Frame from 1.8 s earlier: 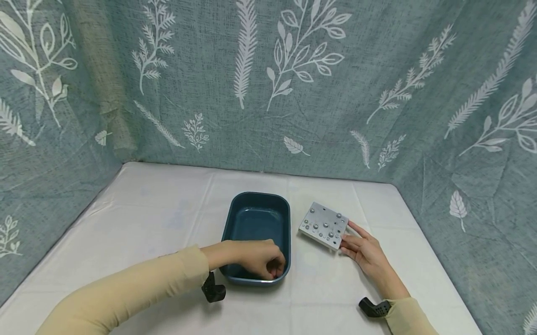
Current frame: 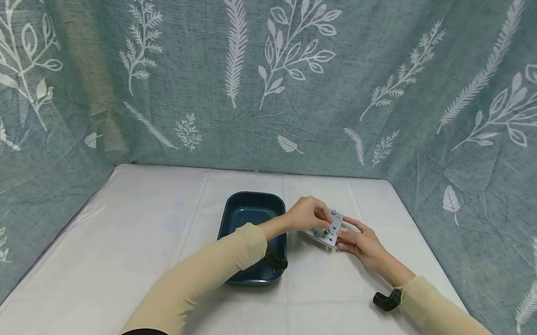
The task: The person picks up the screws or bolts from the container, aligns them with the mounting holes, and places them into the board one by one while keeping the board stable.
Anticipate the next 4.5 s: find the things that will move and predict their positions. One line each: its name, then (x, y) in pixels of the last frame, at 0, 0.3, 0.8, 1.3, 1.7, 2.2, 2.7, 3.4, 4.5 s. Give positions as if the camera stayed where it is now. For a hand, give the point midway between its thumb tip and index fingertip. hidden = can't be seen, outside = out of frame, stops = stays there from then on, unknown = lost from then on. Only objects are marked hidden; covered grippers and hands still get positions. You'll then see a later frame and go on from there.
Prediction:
small silver screw: (273, 267) (273, 267) (273, 267) (273, 267) (273, 267) (273, 267) (273, 267) (271, 271) (265, 275)
left hand: (318, 222) (319, 231) (318, 231) (320, 236) (313, 229) (267, 239) (262, 254) (262, 265) (257, 273)

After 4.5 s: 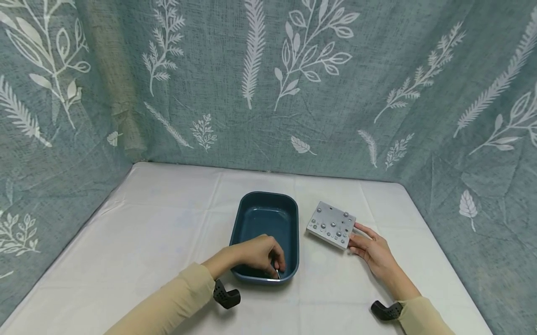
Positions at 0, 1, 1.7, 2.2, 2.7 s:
small silver screw: (278, 274) (278, 276) (293, 239) (326, 211) hidden
left hand: (270, 272) (265, 271) (282, 234) (314, 205) (334, 215)

